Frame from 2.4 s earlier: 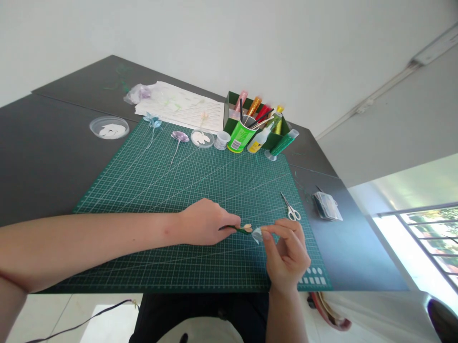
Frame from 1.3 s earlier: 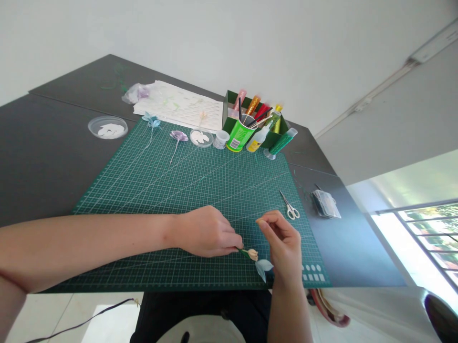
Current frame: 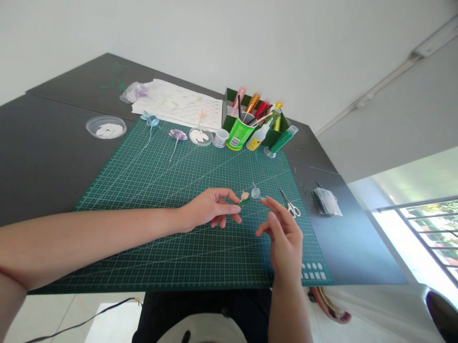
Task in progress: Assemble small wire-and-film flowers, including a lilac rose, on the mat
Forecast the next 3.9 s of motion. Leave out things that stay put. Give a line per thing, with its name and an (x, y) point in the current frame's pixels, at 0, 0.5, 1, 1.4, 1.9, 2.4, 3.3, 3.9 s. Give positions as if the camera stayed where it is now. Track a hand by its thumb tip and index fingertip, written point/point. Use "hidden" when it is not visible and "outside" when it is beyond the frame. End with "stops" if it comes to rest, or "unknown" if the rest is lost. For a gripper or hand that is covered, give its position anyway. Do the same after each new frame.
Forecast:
blue flower sprig with peach buds: (241, 201) (241, 202) (240, 212) (240, 214) (242, 222) (242, 224) (243, 226) (243, 229)
left hand: (244, 209)/(239, 208) (242, 209)/(238, 208) (240, 219)/(236, 219) (238, 222)/(237, 220) (239, 229)/(235, 229) (239, 231)/(236, 231) (241, 232)/(239, 234) (241, 230)/(237, 239)
right hand: (269, 213)/(267, 199) (245, 221)/(238, 220) (247, 224)/(236, 224) (240, 202)/(239, 207) (240, 202)/(242, 206) (237, 202)/(238, 205) (235, 201)/(237, 204) (240, 201)/(241, 204)

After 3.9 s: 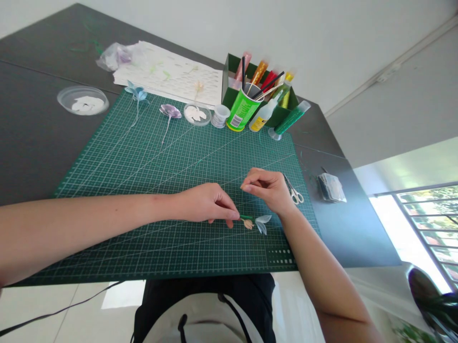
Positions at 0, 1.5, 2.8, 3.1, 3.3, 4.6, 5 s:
blue flower sprig with peach buds: (243, 217) (243, 208) (231, 169) (230, 173) (231, 179) (242, 179) (231, 159)
left hand: (241, 219)/(236, 228) (241, 219)/(235, 216) (225, 171)/(229, 172) (224, 175)/(229, 175) (224, 179)/(229, 180) (238, 182)/(241, 178) (227, 163)/(232, 163)
right hand: (241, 187)/(241, 190) (240, 188)/(241, 191) (238, 185)/(237, 187) (237, 186)/(236, 188) (238, 186)/(236, 188) (243, 180)/(243, 184) (253, 175)/(252, 176)

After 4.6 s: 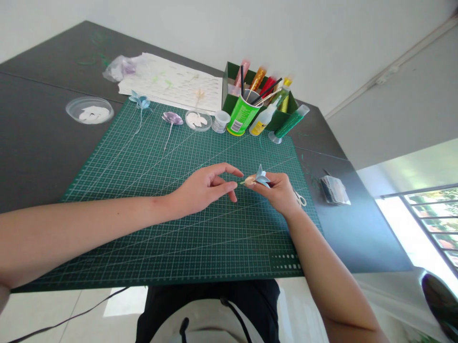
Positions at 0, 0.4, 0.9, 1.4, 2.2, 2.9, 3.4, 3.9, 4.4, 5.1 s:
blue flower sprig with peach buds: (243, 183) (232, 164) (230, 164) (232, 168) (237, 176) (238, 192) (236, 189) (236, 176) (236, 174) (239, 174)
left hand: (239, 186)/(242, 182) (228, 168)/(233, 167) (229, 169)/(233, 168) (229, 172)/(233, 171) (234, 180)/(237, 182) (227, 195)/(234, 192) (227, 191)/(231, 194) (234, 181)/(236, 181) (236, 176)/(236, 179) (239, 177)/(237, 187)
right hand: (244, 184)/(245, 188) (254, 179)/(253, 180) (259, 168)/(253, 162) (242, 180)/(237, 179) (253, 176)/(251, 179) (246, 183)/(245, 187) (233, 193)/(230, 196) (236, 187)/(235, 193) (249, 183)/(244, 185) (247, 180)/(244, 183)

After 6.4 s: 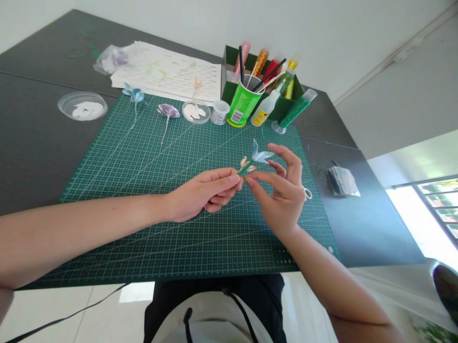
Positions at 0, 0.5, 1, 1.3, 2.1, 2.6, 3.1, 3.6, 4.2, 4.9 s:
blue flower sprig with peach buds: (243, 171) (240, 171) (240, 173) (240, 171) (244, 177) (250, 191) (243, 181) (244, 184) (241, 179) (240, 179)
left hand: (240, 176)/(235, 192) (237, 173)/(237, 194) (237, 174)/(237, 194) (237, 173)/(237, 193) (241, 176)/(238, 199) (247, 190)/(245, 217) (240, 183)/(240, 185) (242, 187)/(243, 193) (238, 179)/(236, 188) (241, 177)/(236, 189)
right hand: (248, 177)/(244, 179) (249, 179)/(243, 180) (247, 184)/(237, 184) (249, 182)/(241, 185) (253, 174)/(252, 178) (255, 193)/(249, 193) (242, 188)/(239, 191) (237, 191)/(236, 191) (235, 188)/(241, 192) (237, 181)/(239, 176)

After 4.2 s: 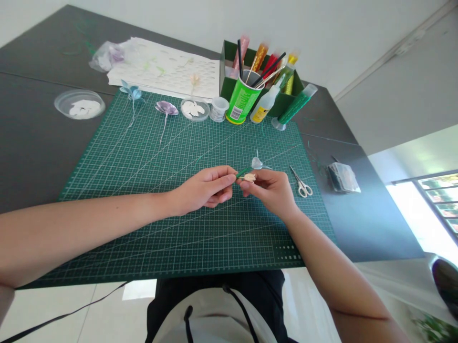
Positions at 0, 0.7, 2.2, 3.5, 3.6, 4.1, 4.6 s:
blue flower sprig with peach buds: (240, 176) (240, 175) (237, 176) (226, 154) (226, 154) (242, 162) (259, 144)
left hand: (238, 176)/(236, 185) (241, 174)/(236, 186) (244, 186)/(237, 189) (229, 157)/(235, 165) (226, 157)/(237, 162) (233, 162)/(242, 160) (239, 156)/(237, 157)
right hand: (235, 185)/(241, 189) (237, 178)/(238, 173) (245, 175)/(249, 186) (240, 178)/(236, 183) (238, 181)/(234, 186) (225, 198)/(224, 202) (231, 197)/(232, 195)

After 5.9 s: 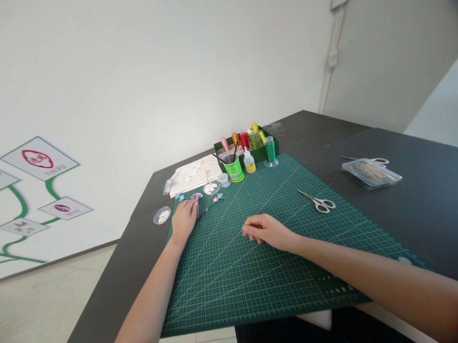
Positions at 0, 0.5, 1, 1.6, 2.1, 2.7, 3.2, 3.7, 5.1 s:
lilac rose on wire stem: (197, 197) (196, 198) (203, 194) (184, 192) (184, 199) (234, 216) (252, 207) (252, 207) (245, 205)
thin green thread: hidden hidden hidden hidden hidden hidden (303, 152) (303, 152) (313, 160)
left hand: (196, 204)/(199, 202) (197, 204)/(202, 204) (200, 203)/(203, 200) (189, 197)/(188, 197) (196, 204)/(192, 210) (235, 227)/(238, 228) (250, 216)/(253, 217) (252, 216)/(254, 218) (248, 212)/(251, 220)
right hand: (241, 229)/(246, 239) (243, 228)/(247, 240) (250, 213)/(254, 224) (254, 208)/(263, 218) (253, 209)/(262, 219) (280, 172)/(276, 174) (307, 148)/(301, 148) unknown

